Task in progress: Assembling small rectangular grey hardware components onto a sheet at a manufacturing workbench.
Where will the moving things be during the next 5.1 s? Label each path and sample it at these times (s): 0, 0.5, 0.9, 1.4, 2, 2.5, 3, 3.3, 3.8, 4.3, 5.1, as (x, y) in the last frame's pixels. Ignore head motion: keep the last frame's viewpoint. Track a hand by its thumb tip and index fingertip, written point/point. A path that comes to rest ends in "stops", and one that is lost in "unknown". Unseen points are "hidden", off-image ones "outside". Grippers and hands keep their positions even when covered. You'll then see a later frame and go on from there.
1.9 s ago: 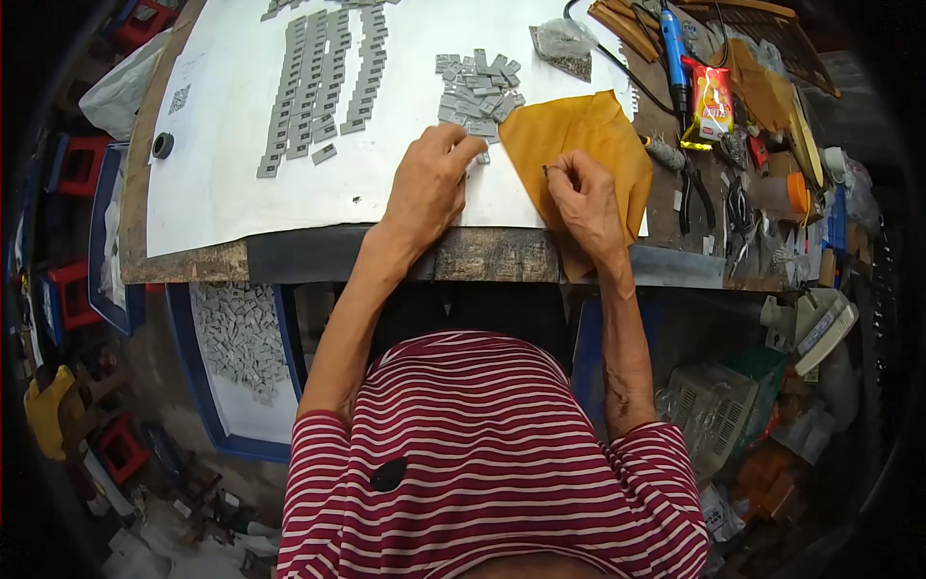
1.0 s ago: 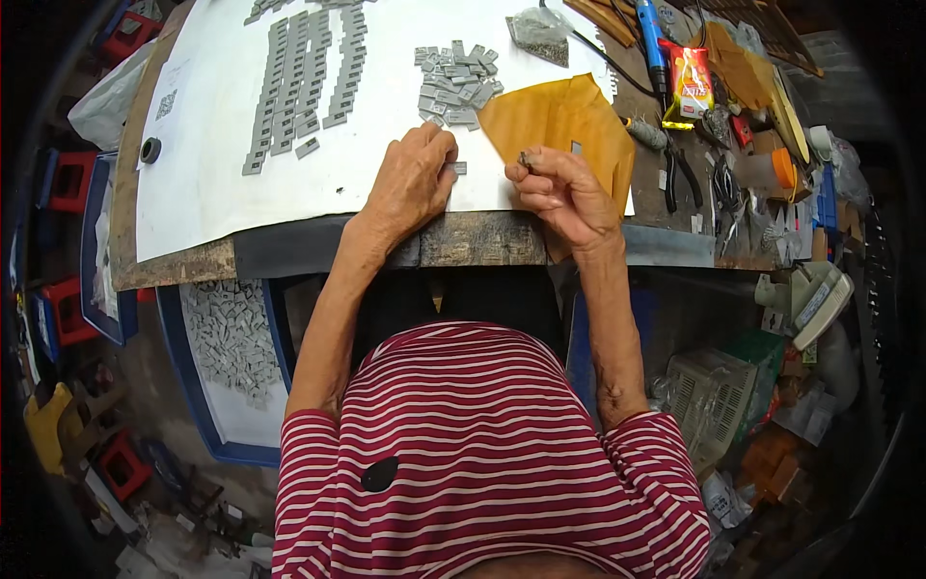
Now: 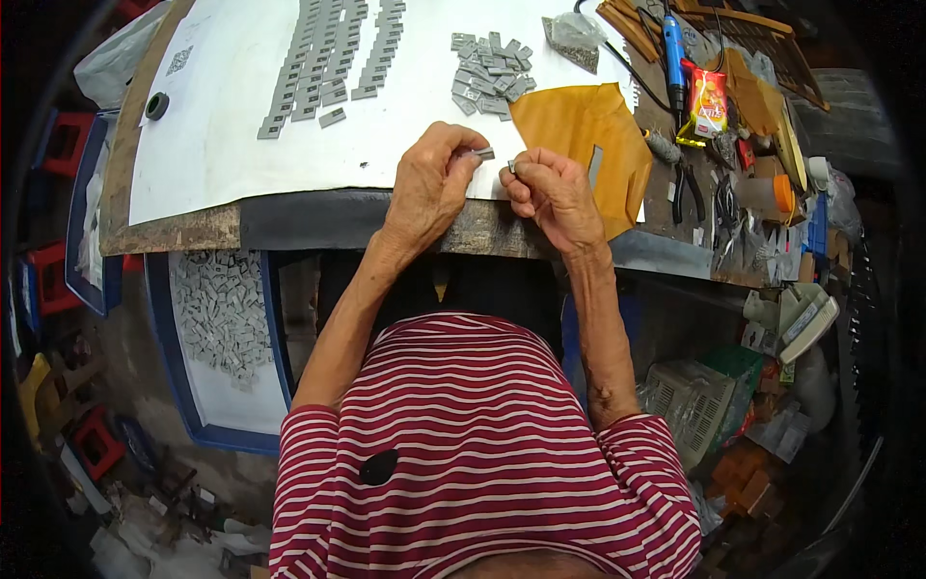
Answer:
small grey rectangular plate: (483, 153) (487, 164) (486, 170) (483, 170) (480, 177) (485, 182) (485, 187) (484, 190) (481, 182) (482, 181) (470, 170)
tiny grey adhesive pad: (512, 165) (508, 167) (499, 168) (492, 166) (487, 168) (493, 173) (493, 178) (493, 182) hidden hidden hidden
left hand: (470, 160)/(479, 148) (476, 168)/(485, 161) (477, 167)/(484, 160) (474, 166)/(475, 159) (470, 167)/(477, 162) (475, 171)/(482, 166) (475, 176)/(482, 173) (476, 179)/(483, 178) (475, 173)/(482, 170) (478, 189)/(483, 169) (461, 177)/(463, 164)
right hand: (521, 163)/(514, 172) (516, 164)/(514, 165) (506, 167)/(504, 162) (501, 169)/(494, 162) (497, 177)/(495, 165) (499, 183)/(499, 168) (497, 188)/(501, 176) (496, 189)/(499, 177) (492, 177)/(492, 176) (496, 177)/(494, 175) (489, 165)/(479, 159)

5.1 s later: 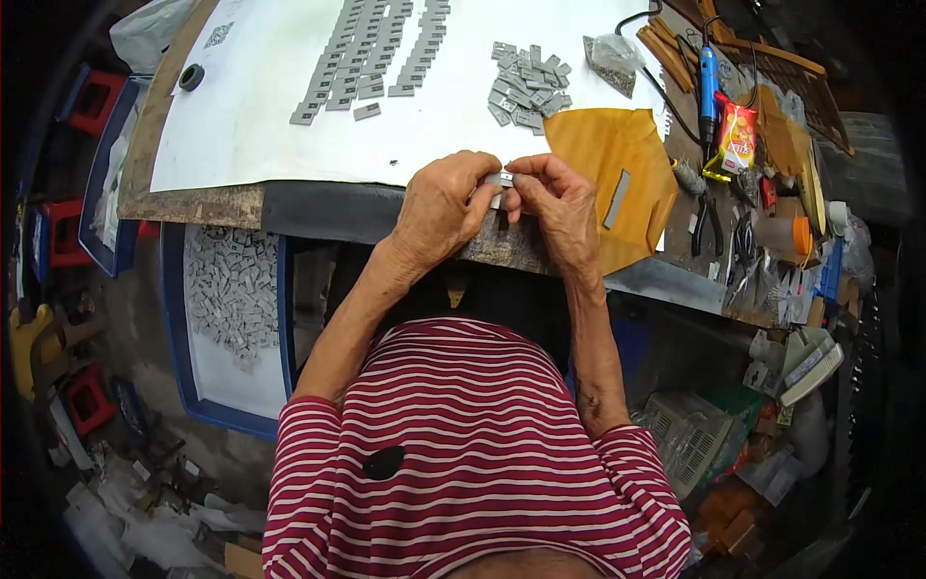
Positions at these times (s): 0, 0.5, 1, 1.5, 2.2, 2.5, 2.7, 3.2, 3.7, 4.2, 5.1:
small grey rectangular plate: (501, 179) (493, 176) (412, 128) (404, 123) (402, 103) stops
small grey rectangular plate: hidden hidden hidden hidden hidden hidden hidden (523, 118) (517, 135) stops
left hand: (490, 185)/(493, 173) (485, 182)/(489, 167) (416, 138)/(408, 127) (401, 132)/(399, 118) (398, 108)/(397, 102) (397, 107)/(397, 98) (455, 118)/(458, 112) (515, 121)/(520, 110) (505, 143)/(508, 135) stops
right hand: (519, 177)/(509, 170) (512, 171)/(501, 166) (510, 173)/(503, 164) (517, 185)/(514, 176) (526, 204)/(523, 192) (527, 210)/(524, 198) (526, 209)/(522, 200) (539, 224)/(534, 216) (616, 204)/(611, 198) (635, 177)/(635, 173) (630, 175)/(634, 173)

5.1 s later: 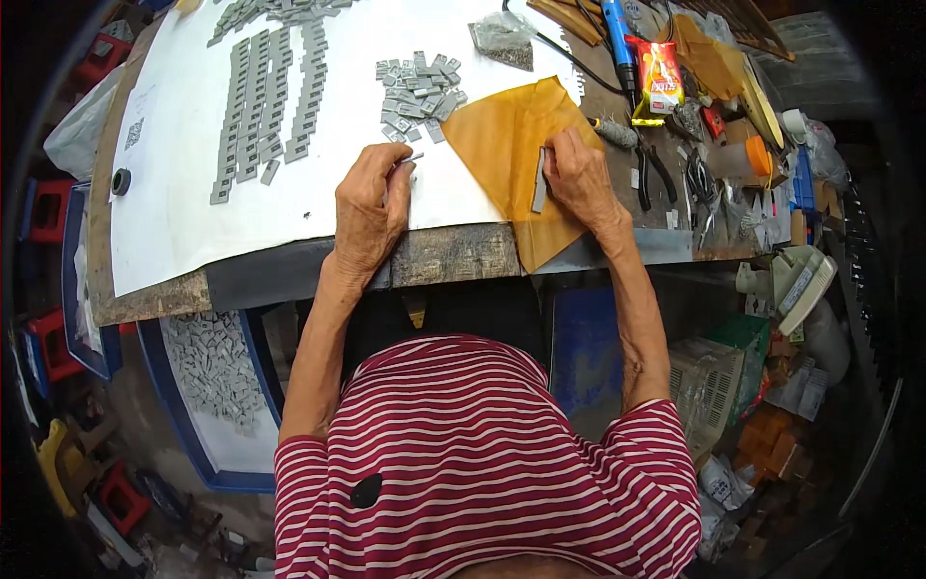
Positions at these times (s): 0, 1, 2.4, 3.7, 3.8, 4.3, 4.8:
small grey rectangular plate: (414, 156) (418, 163) (420, 171) (433, 182) (432, 182) (431, 191) (424, 191)
tiny grey adhesive pad: (543, 151) (515, 151) (431, 184) (441, 182) (440, 182) (435, 187) hidden
left hand: (404, 168)/(405, 156) (412, 174)/(413, 160) (419, 173)/(429, 157) (423, 183)/(433, 175) (422, 183)/(432, 174) (423, 183)/(429, 167) (415, 179)/(423, 165)
right hand: (553, 150)/(555, 147) (526, 153)/(521, 156) (437, 183)/(436, 181) (450, 181)/(453, 181) (449, 181)/(452, 181) (445, 187)/(439, 183) (445, 189)/(435, 184)

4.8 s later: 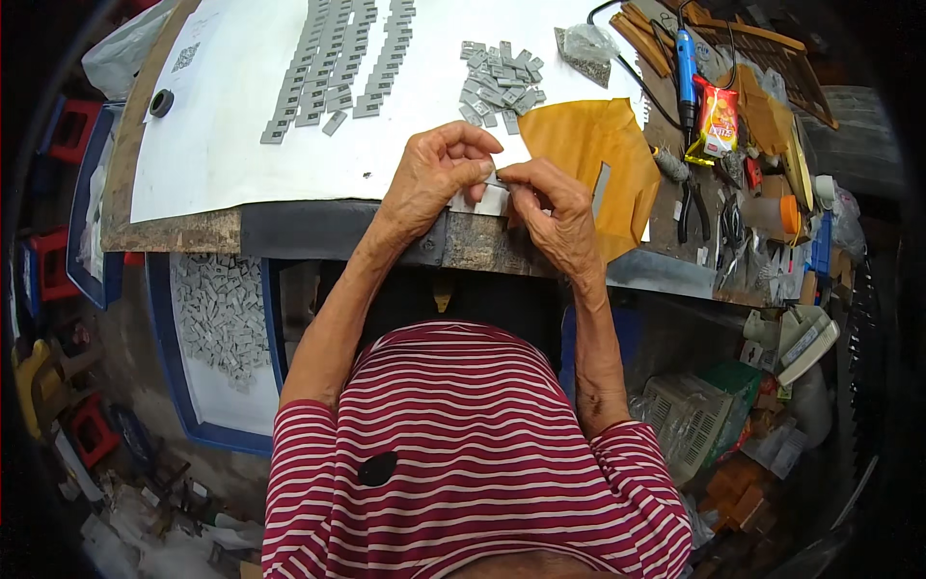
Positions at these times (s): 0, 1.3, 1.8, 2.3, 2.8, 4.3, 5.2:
small grey rectangular plate: (493, 178) (499, 175) (498, 178) (493, 174) (496, 174) (453, 147) (393, 131)
left hand: (488, 165)/(497, 153) (482, 191)/(484, 174) (497, 190)/(489, 180) (486, 190)/(479, 178) (491, 189)/(485, 174) (453, 162)/(446, 148) (395, 143)/(385, 131)
right hand: (515, 181)/(505, 174) (504, 173)/(499, 174) (508, 169)/(506, 175) (498, 166)/(496, 173) (507, 161)/(505, 169) (512, 160)/(500, 164) (502, 164)/(493, 165)

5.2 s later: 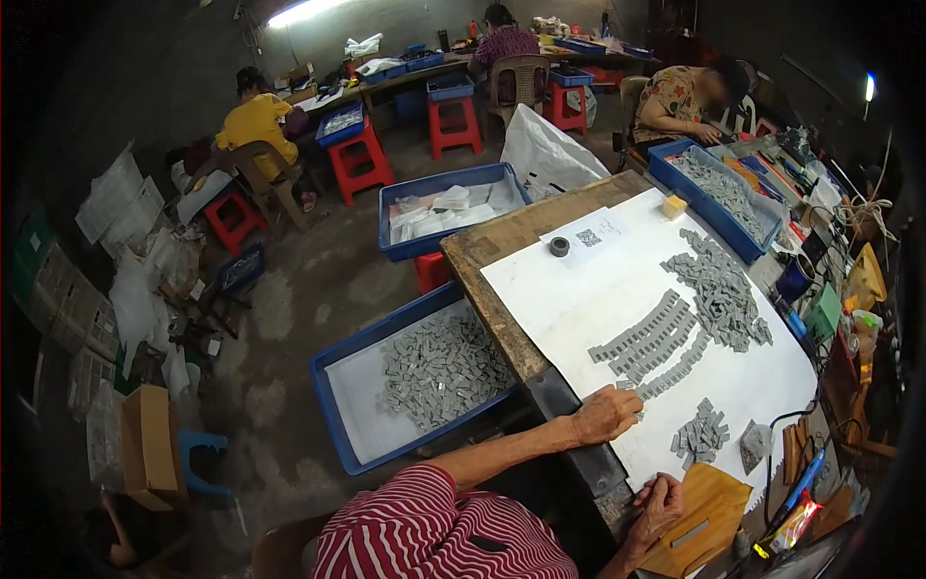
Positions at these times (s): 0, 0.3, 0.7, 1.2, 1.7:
right hand: (663, 480)/(659, 477) (662, 485)/(657, 483) (663, 482)/(659, 478) (649, 499)/(650, 493) (614, 520)/(615, 516)

